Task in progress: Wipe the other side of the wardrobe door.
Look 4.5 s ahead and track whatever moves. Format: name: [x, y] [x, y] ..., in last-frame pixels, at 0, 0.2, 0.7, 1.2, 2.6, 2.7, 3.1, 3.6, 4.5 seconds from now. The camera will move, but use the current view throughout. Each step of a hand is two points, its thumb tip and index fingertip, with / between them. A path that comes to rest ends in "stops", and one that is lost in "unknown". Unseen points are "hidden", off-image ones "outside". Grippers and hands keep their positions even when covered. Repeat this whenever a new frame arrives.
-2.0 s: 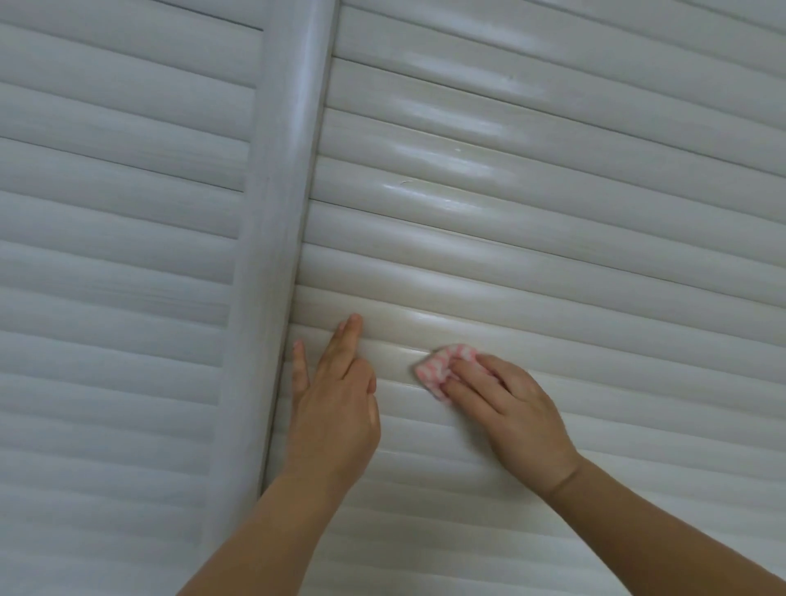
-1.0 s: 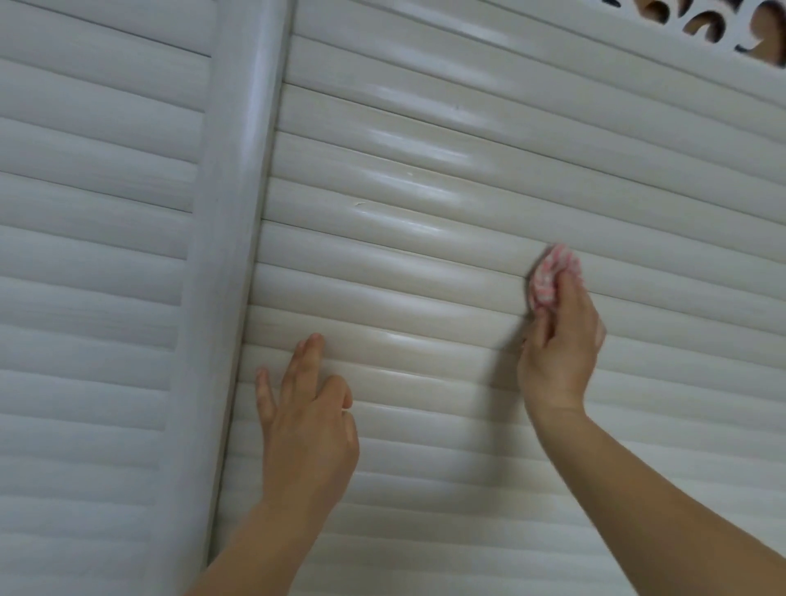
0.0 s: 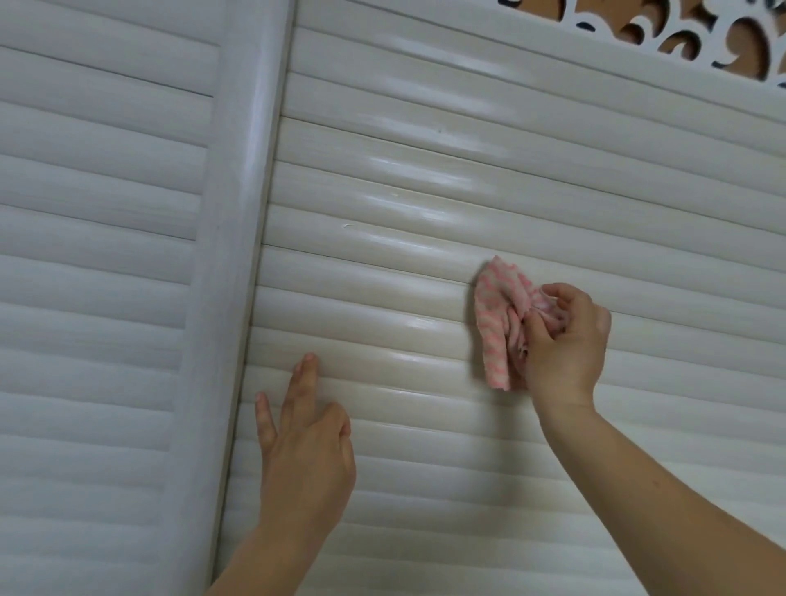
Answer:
pink patterned cloth: [510, 320] [473, 313] [465, 256] [389, 229] [398, 378] [397, 384] [361, 439] [305, 531] [336, 536]
left hand: [333, 433]/[342, 446] [334, 432]/[344, 445] [332, 439]/[342, 448] [327, 449]/[339, 452] [308, 485]/[321, 486] [298, 485]/[313, 487] [257, 502]/[290, 463] [272, 514]/[291, 451] [217, 556]/[233, 490]
right hand: [536, 309]/[534, 287] [488, 319]/[494, 292] [481, 268]/[495, 239] [410, 254]/[414, 212] [432, 384]/[405, 364] [434, 387]/[406, 371] [396, 434]/[366, 425] [329, 536]/[301, 516] [254, 566]/[237, 554]

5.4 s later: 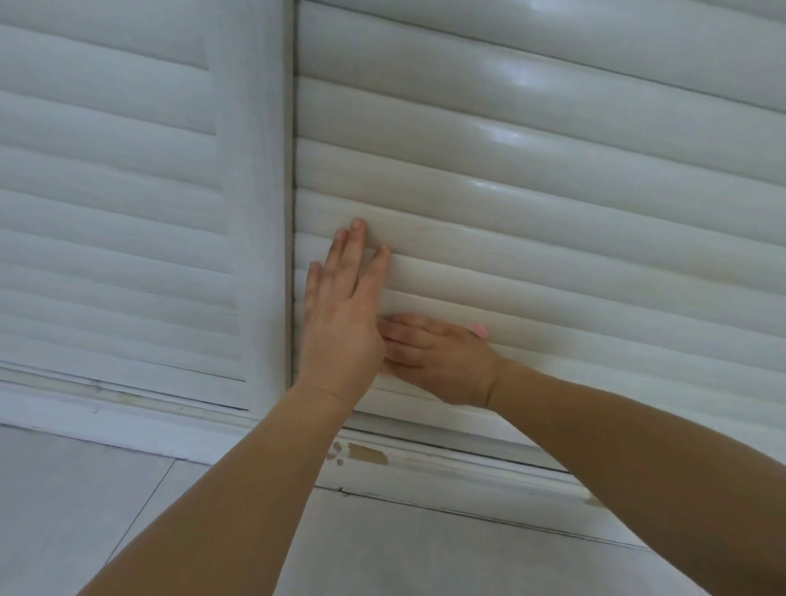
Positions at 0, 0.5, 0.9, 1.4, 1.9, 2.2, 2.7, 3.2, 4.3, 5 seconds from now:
pink patterned cloth: [475, 332] [441, 283] [514, 346] [590, 412] [598, 333] outside [553, 260] [765, 285] [622, 201] [757, 159]
left hand: [346, 310]/[377, 246] [389, 319]/[425, 245] [386, 332]/[424, 252] [405, 341]/[437, 259] [483, 339]/[523, 273] [495, 343]/[538, 261] [515, 344]/[526, 268] [513, 356]/[549, 265] [510, 353]/[512, 276] [528, 351]/[534, 275]
right hand: [398, 351]/[384, 347] [476, 286]/[445, 268] unknown

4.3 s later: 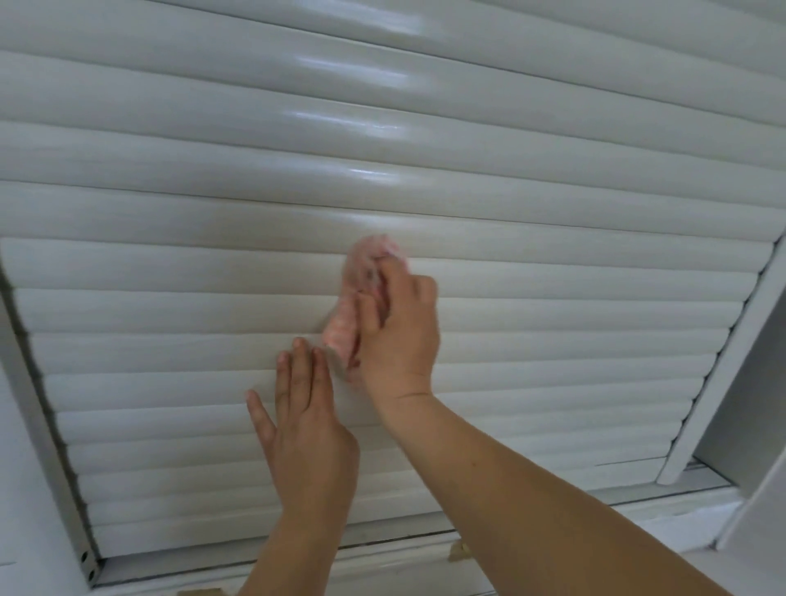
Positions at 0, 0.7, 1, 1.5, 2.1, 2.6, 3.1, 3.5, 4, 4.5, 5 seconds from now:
pink patterned cloth: [361, 289] [441, 244] [325, 306] [500, 360] [349, 415] [382, 453] [507, 460] [440, 424] [511, 413] [645, 403] [683, 393]
left hand: [315, 436]/[313, 361] [332, 429]/[331, 357] [305, 430]/[292, 354] [314, 443]/[316, 357] [328, 465]/[342, 408] [296, 496]/[319, 440] [300, 515]/[319, 431] [346, 510]/[368, 414] [457, 468]/[472, 391] [529, 432]/[550, 367] [576, 414]/[613, 357]
right hand: [369, 289]/[375, 251] [461, 233]/[460, 214] [329, 310]/[327, 300] [508, 358]/[506, 336] [348, 432]/[350, 406] [386, 457]/[393, 434] [510, 463]/[509, 449] [456, 424]/[450, 403] [518, 419]/[516, 395] [649, 405]/[656, 394] [684, 400]/[684, 385]

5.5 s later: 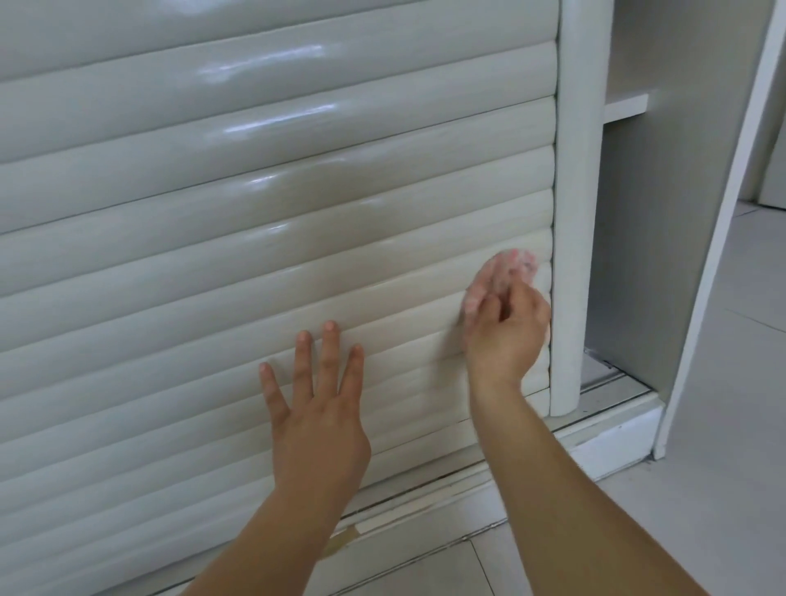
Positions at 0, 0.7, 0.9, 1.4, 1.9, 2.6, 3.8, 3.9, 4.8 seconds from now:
pink patterned cloth: [499, 280] [429, 284] [525, 208] [499, 116] [473, 22] outside hidden hidden hidden
left hand: [331, 415]/[345, 357] [324, 425]/[339, 408] [319, 425]/[344, 411] [292, 338]/[327, 331] [280, 308]/[318, 299] [123, 10]/[181, 28] unknown
right hand: [497, 294]/[500, 271] [438, 273]/[438, 259] [535, 215]/[550, 185] [502, 123]/[496, 103] [479, 39]/[475, 13] outside unknown

